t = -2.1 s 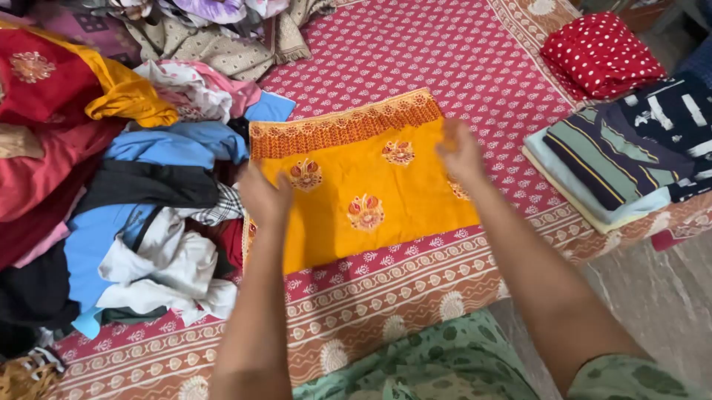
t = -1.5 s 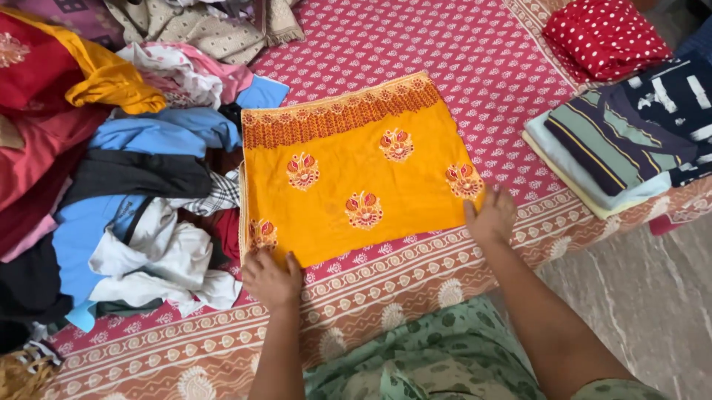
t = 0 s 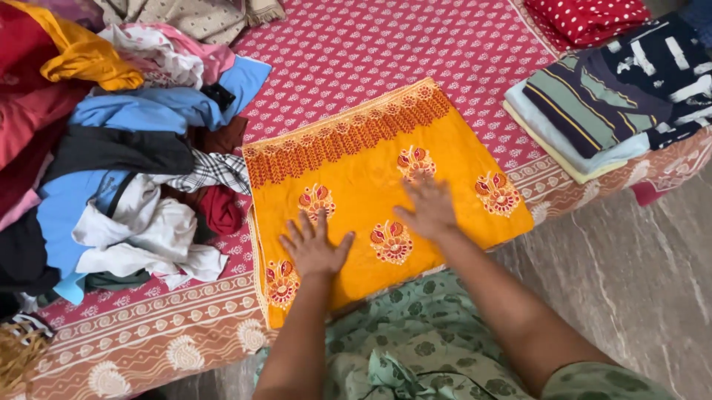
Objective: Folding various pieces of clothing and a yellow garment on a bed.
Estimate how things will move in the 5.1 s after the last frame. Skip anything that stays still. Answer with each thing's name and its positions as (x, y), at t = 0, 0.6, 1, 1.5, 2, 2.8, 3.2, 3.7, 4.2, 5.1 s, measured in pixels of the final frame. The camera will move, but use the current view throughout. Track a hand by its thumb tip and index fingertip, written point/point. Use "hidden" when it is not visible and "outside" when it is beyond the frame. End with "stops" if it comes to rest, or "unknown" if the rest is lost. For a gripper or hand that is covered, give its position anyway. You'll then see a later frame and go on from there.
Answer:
yellow embroidered cloth: (378, 206) (374, 207) (378, 202) (398, 236) (365, 198) (362, 196) (362, 196) (362, 196) (359, 188) (371, 161)
left hand: (354, 233)/(320, 206) (291, 271)/(256, 255) (291, 315)/(292, 280) (227, 324)/(241, 308) (249, 192)/(230, 183) (314, 208)/(286, 190) (309, 209)/(281, 190) (308, 207)/(279, 189) (309, 206)/(279, 188) (279, 205)/(292, 183)
right hand: (395, 209)/(404, 177) (498, 199)/(520, 197) (513, 199)/(518, 188) (605, 212)/(596, 208) (484, 130)/(497, 116) (413, 173)/(425, 145) (398, 158)/(407, 135) (436, 136)/(458, 121) (430, 116)/(429, 106) (537, 139)/(533, 140)

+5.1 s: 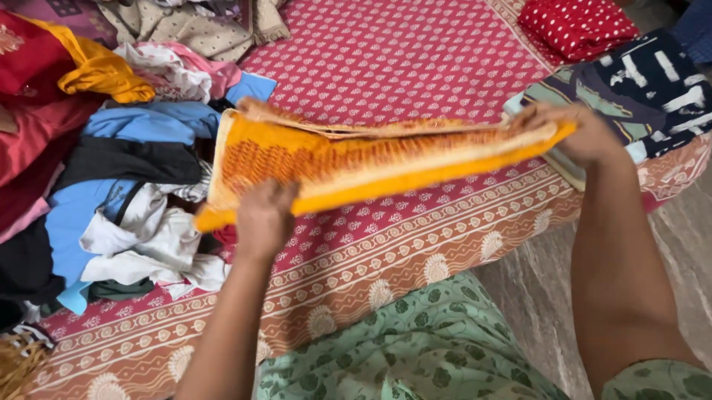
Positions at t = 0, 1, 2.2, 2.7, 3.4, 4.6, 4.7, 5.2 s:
yellow embroidered cloth: (373, 161) (381, 204) (386, 204) (391, 202) (385, 205) stops
left hand: (284, 207)/(296, 185) (307, 165)/(285, 150) (260, 158)/(265, 171) (305, 166)/(271, 171) (309, 242)/(279, 232) (317, 189)/(307, 183) (354, 182)/(333, 163) (363, 203)/(335, 178)
right hand: (529, 137)/(526, 138) (435, 177)/(453, 153) (459, 156)/(468, 147) (459, 145)/(467, 137) (499, 189)/(513, 170) (438, 159)/(435, 145) (379, 174)/(376, 155) (441, 160)/(455, 142)

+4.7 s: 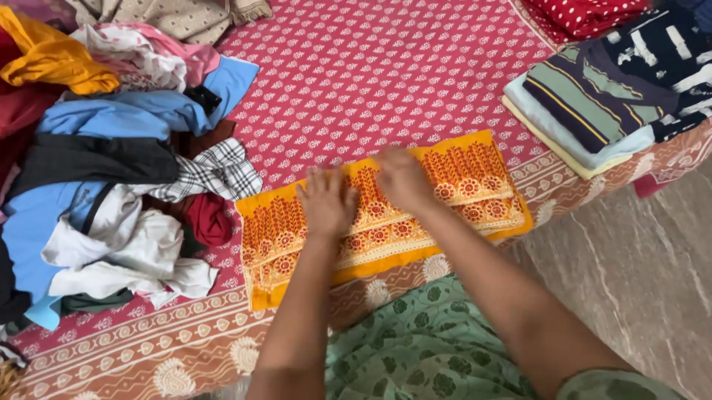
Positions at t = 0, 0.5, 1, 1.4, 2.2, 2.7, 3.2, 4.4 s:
yellow embroidered cloth: (380, 219) (380, 219) (380, 219) (367, 220) (323, 223) (322, 229) (329, 222) (335, 221)
left hand: (352, 187)/(329, 166) (362, 209)/(332, 182) (371, 219)/(332, 190) (428, 236)/(412, 203) (358, 213)/(346, 215) (353, 220)/(344, 220) (345, 208)/(337, 215) (349, 187)/(373, 178)
right hand: (379, 176)/(375, 156) (445, 161)/(460, 140) (492, 181)/(507, 177) (463, 152)/(463, 144) (374, 176)/(375, 151) (351, 188)/(356, 157) (375, 244)/(369, 228) (369, 210)/(373, 186)

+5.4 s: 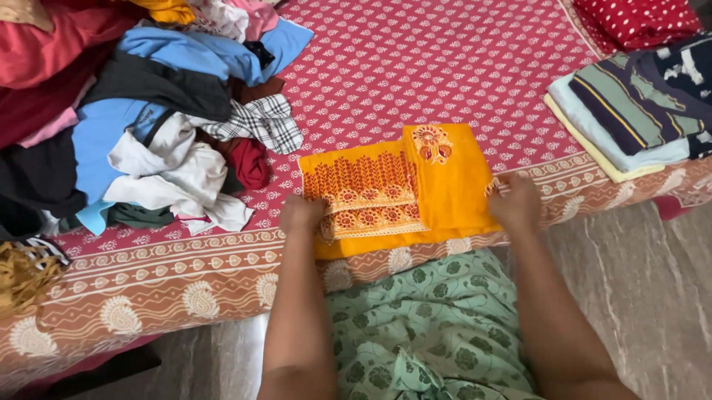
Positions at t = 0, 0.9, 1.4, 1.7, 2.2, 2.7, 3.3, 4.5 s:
yellow embroidered cloth: (400, 191) (415, 190) (413, 191) (420, 191) (420, 195) (411, 190) (391, 181) (353, 194)
left hand: (318, 200)/(296, 201) (366, 197)/(350, 186) (348, 192)/(349, 179) (362, 196)/(351, 161) (370, 181)/(355, 158) (384, 188)/(353, 172) (403, 204)/(354, 174) (324, 191)/(322, 193)
right hand: (485, 200)/(488, 186) (370, 240)/(362, 224) (392, 205)/(389, 198) (353, 269)/(351, 238) (353, 280)/(350, 234) (470, 187)/(482, 186) (419, 178)/(427, 147) (366, 176)/(368, 151)

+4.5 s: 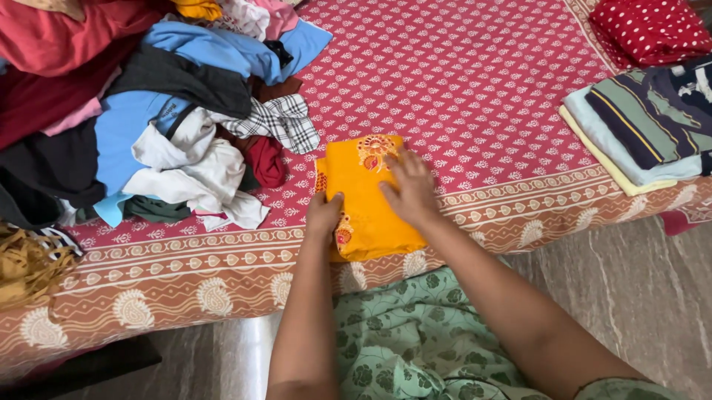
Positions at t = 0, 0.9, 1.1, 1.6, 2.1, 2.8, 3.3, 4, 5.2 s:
yellow embroidered cloth: (369, 198) (369, 202) (369, 202) (371, 196) (364, 195) (363, 193) (364, 195) (368, 199) (451, 153)
left hand: (340, 193)/(337, 195) (355, 200)/(340, 176) (355, 200)/(342, 177) (346, 195)/(326, 176) (343, 195)/(310, 190) (340, 196)/(314, 191) (340, 195)/(313, 190) (340, 197)/(316, 192) (356, 200)/(345, 207)
right hand: (386, 181)/(389, 156) (353, 188)/(349, 160) (363, 167)/(367, 141) (393, 210)/(398, 201) (399, 195)/(408, 182) (367, 183)/(369, 181) (368, 187)/(366, 175) (377, 147)/(386, 139) (480, 134)/(477, 125)

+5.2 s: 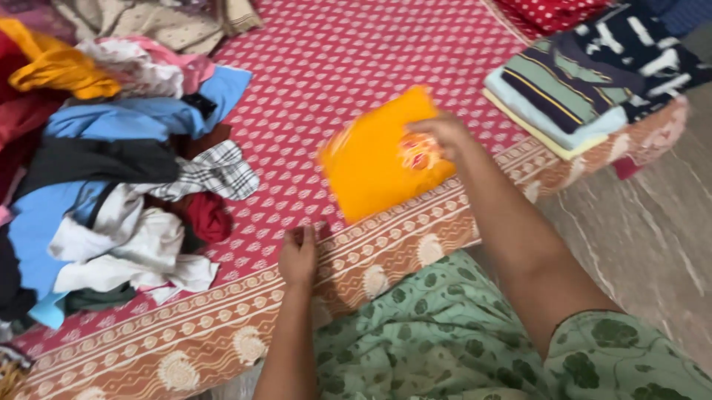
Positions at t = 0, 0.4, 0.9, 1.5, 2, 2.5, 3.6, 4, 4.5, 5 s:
yellow embroidered cloth: (387, 153) (485, 147) (480, 149) (496, 164) stops
plain yellow garment: (58, 67) (58, 67) (58, 67) (58, 67) (58, 67) (58, 67) (349, 141) (353, 135) (353, 145) (345, 144)
red embroidered garment: (9, 61) (9, 61) (9, 61) (9, 61) outside outside (188, 213) (175, 219) (109, 130) (92, 95)
left hand: (309, 225)/(303, 233) (319, 233)/(302, 232) (317, 234)/(301, 236) (170, 197)/(143, 187) (41, 85)/outside outside (181, 366)/(197, 364) (213, 278)/(154, 277) outside/(3, 118) (257, 238)/(264, 238)
right hand: (408, 128)/(406, 119) (520, 158)/(525, 153) (499, 165)/(549, 166) (311, 231)/(329, 198) (316, 230)/(331, 200) (312, 228)/(326, 198) (420, 129)/(397, 126) (409, 183)/(403, 179) (367, 261)/(367, 217) (361, 243)/(375, 218)

